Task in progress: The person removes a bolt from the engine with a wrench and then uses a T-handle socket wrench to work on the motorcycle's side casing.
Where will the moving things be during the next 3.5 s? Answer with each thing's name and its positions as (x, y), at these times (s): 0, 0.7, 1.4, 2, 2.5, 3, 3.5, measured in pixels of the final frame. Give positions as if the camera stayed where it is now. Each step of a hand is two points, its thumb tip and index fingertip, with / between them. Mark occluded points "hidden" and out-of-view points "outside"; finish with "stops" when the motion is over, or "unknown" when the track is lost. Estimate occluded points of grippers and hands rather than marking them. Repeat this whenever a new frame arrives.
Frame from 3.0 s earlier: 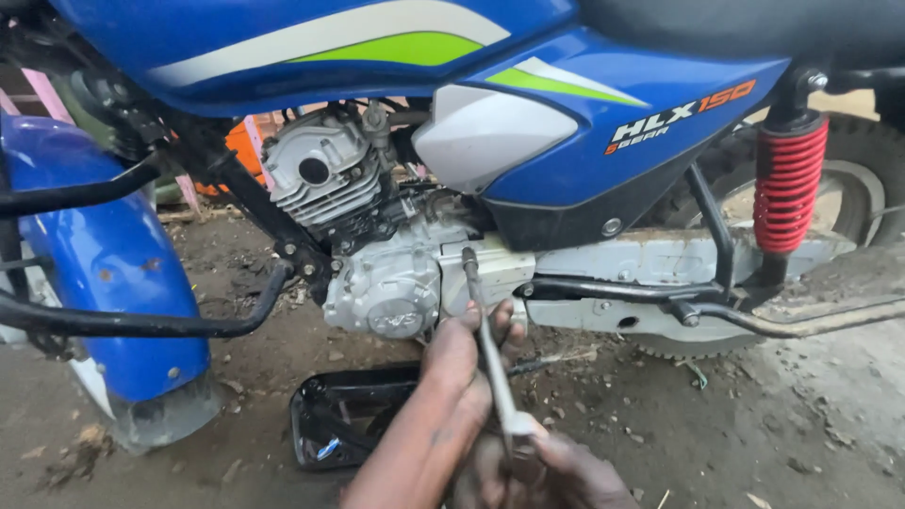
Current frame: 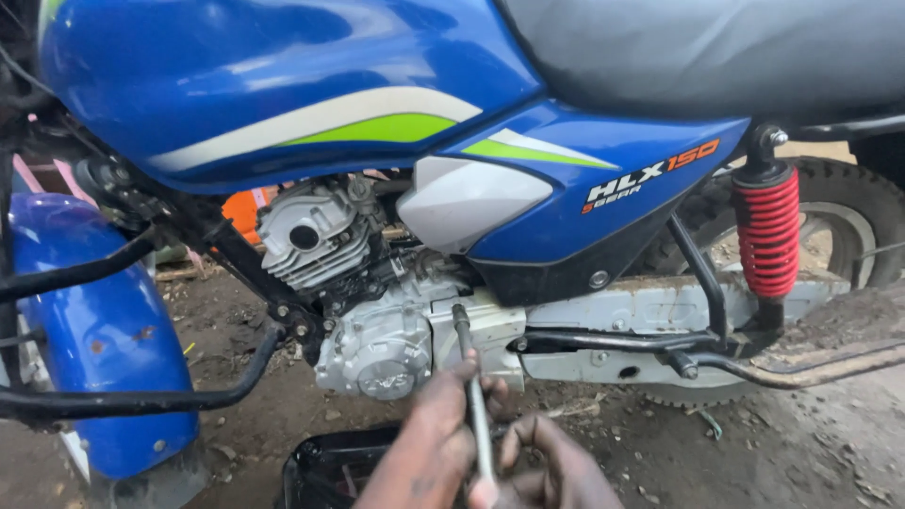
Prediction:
L-shaped metal socket wrench: (477, 413) (480, 439) (480, 409) (486, 402) (497, 401) (508, 402) (497, 398)
left hand: (470, 361)/(482, 360) (465, 345)/(463, 337) (464, 335)/(469, 331) (467, 326)/(474, 325) (463, 316)/(486, 322) (474, 329)/(495, 320) (467, 337)/(482, 326)

